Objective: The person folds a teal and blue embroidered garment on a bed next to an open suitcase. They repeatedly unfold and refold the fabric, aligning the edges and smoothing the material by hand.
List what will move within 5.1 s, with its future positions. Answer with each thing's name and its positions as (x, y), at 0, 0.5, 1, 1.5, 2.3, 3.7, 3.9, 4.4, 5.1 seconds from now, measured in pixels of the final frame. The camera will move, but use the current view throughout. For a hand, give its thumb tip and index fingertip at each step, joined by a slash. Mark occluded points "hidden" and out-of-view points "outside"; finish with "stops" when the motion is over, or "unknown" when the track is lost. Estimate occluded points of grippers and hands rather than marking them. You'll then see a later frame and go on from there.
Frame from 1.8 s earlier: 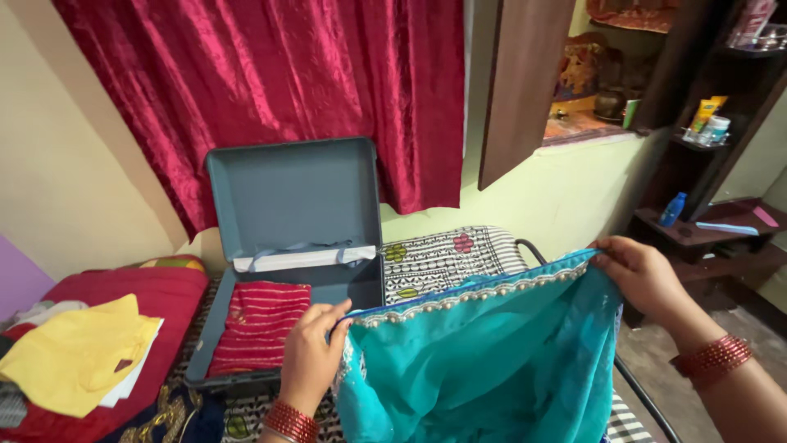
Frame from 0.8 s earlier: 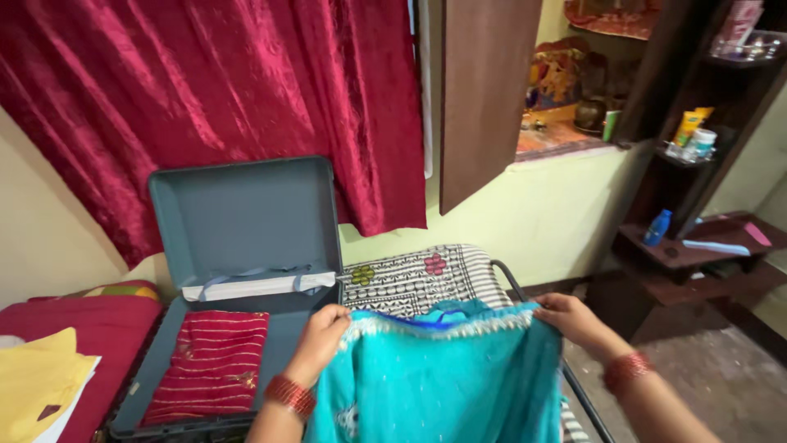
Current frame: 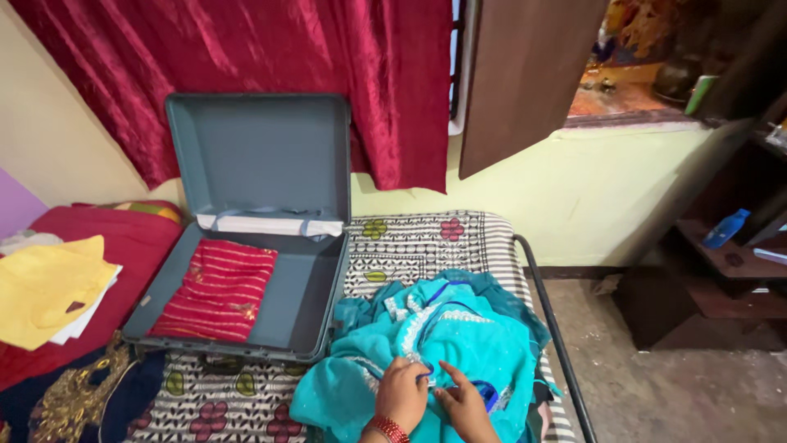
teal and blue embroidered sari: (430, 351) (405, 356) (392, 391) (383, 395) (398, 382) (382, 387) (398, 380) (394, 391) (420, 398)
left hand: (425, 378)/(426, 373) (411, 381)/(410, 376) (369, 393)/(371, 387) (381, 396)/(385, 380) (344, 390)/(342, 381) (220, 306)/(217, 301) (252, 376)/(253, 371) (221, 334)/(224, 328) (337, 430)/outside
right hand: (438, 394)/(442, 366) (423, 389)/(423, 375) (423, 380)/(425, 368) (426, 369)/(429, 358) (502, 252)/(507, 244) (573, 259)/(576, 253) (599, 251)/(599, 250) (580, 260)/(584, 257) (576, 287)/(580, 282)

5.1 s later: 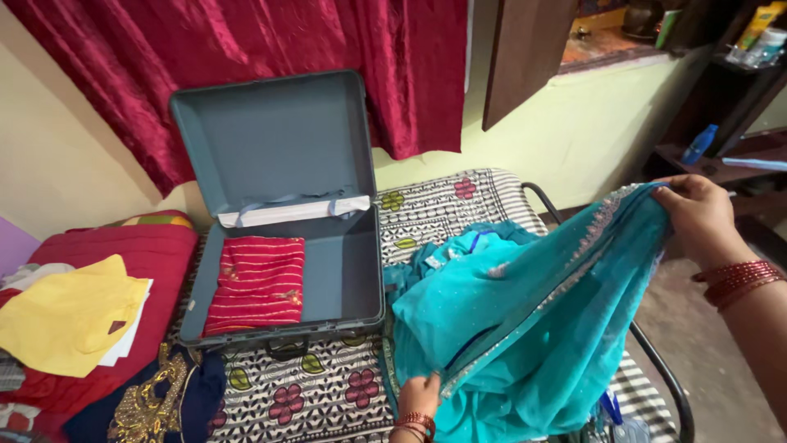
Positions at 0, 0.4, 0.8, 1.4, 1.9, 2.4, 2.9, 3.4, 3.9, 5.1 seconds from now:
teal and blue embroidered sari: (523, 322) (522, 327) (525, 328) (512, 329) (520, 318) (513, 320) (507, 323) (502, 317) (490, 230) (480, 311)
left hand: (440, 376)/(435, 391) (447, 385)/(431, 380) (412, 372)/(405, 371) (326, 314)/(326, 308) (320, 300)/(326, 292) (332, 300)/(327, 285) (314, 277)/(312, 271) (283, 263)/(288, 255) (235, 211)/(244, 197) (463, 340)/(462, 337)
right hand: (656, 187)/(655, 184) (652, 187)/(649, 185) (658, 189)/(655, 186) (649, 209)/(648, 207) (661, 204)/(660, 203) (668, 205)/(667, 205) (663, 226)/(662, 223) (675, 221)/(667, 220) (582, 82)/(581, 77) (519, 329)/(512, 323)

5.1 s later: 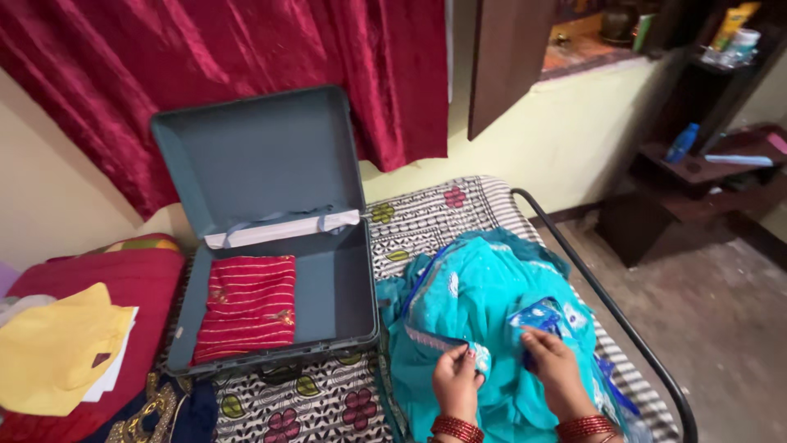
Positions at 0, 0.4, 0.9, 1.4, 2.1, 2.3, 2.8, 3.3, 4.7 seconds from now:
teal and blue embroidered sari: (486, 320) (487, 327) (530, 354) (563, 364) (542, 363) (544, 370) (563, 377) (562, 381) (553, 391)
left hand: (471, 352)/(469, 348) (482, 369)/(476, 360) (556, 404)/(546, 390) (589, 429)/(574, 404) (528, 416)/(520, 395) (508, 413)/(508, 401) (470, 404)/(470, 394) (494, 403)/(493, 390) (447, 413)/(453, 398)
right hand: (527, 337)/(520, 331) (508, 363)/(502, 356) (564, 398)/(555, 391) (577, 410)/(564, 396) (541, 392)/(524, 391) (533, 400)/(515, 398) (513, 420)/(503, 418) (539, 418)/(534, 405) (556, 439)/(556, 428)

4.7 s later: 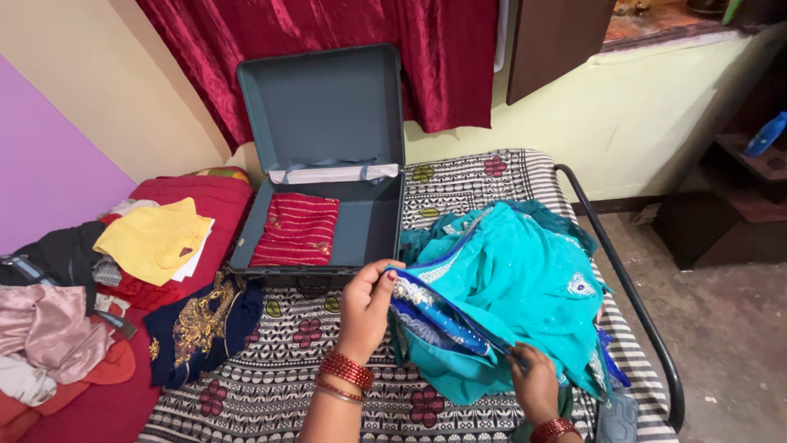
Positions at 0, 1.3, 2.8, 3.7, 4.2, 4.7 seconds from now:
teal and blue embroidered sari: (498, 302) (478, 302) (465, 289) (458, 290) stops
left hand: (393, 271)/(402, 267) (306, 286)/(315, 277) (233, 347)/(246, 335) (230, 334)/(245, 321) (230, 330)/(245, 317) (226, 329)/(240, 316)
right hand: (509, 358)/(511, 351) (486, 357)/(485, 350) (419, 289)/(414, 281) (419, 293)/(409, 283) stops

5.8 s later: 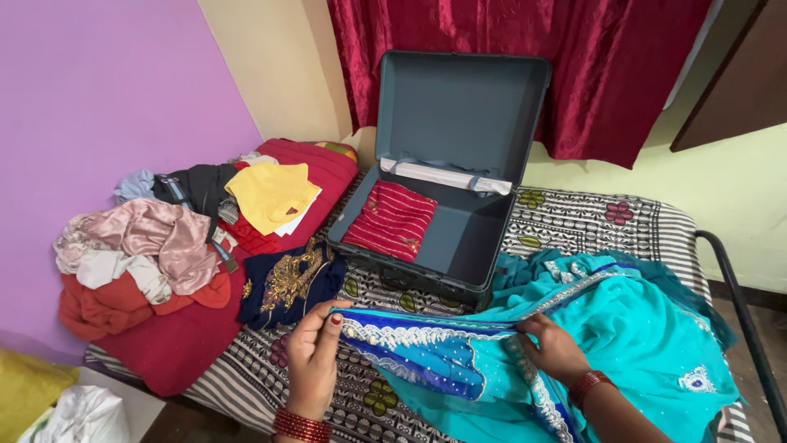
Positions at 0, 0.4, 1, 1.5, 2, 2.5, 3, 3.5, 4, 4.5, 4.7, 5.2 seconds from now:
teal and blue embroidered sari: (584, 347) (584, 346) (576, 355) (575, 352) (523, 308) (587, 147) (596, 127) (627, 136) (624, 147) (616, 175) (618, 176) (604, 198)
left hand: (337, 316)/(348, 306) (336, 315)/(345, 306) (344, 327)/(355, 318) (341, 326)/(352, 316) (337, 249)/(340, 237) outside outside outside outside outside outside (397, 76)/(409, 69)
right hand: (522, 338)/(519, 328) (532, 357)/(529, 345) (518, 362)/(512, 343) (509, 357)/(507, 349) (636, 191)/(635, 189) outside outside outside outside outside outside outside

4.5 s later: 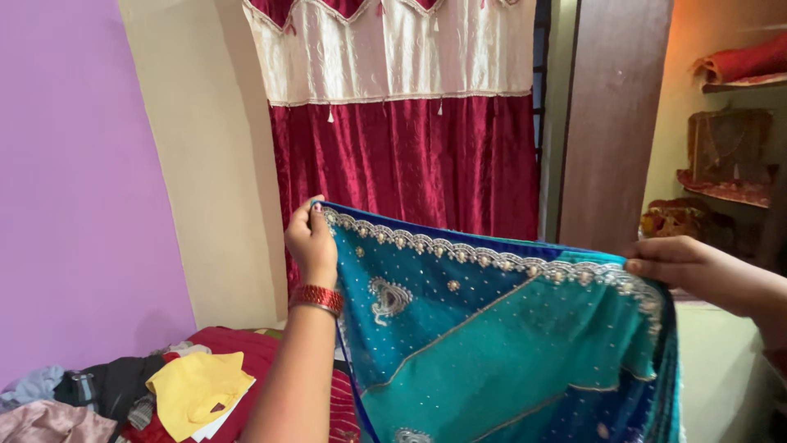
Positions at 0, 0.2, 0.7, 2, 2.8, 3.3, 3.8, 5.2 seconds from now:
teal and blue embroidered sari: (498, 345) (502, 346) (501, 364) (509, 397) outside outside outside outside
left hand: (317, 206)/(321, 200) (332, 227)/(336, 221) (350, 277)/(359, 272) (393, 296)/(391, 284) (541, 397)/(550, 386) (541, 401)/(545, 395) (525, 413)/(529, 401) (537, 434)/(539, 420)
right hand: (626, 260)/(624, 273) (626, 257)/(611, 264) (618, 296)/(607, 308) (600, 319)/(594, 325) (548, 387)/(543, 383) (553, 415)/(559, 397) outside outside

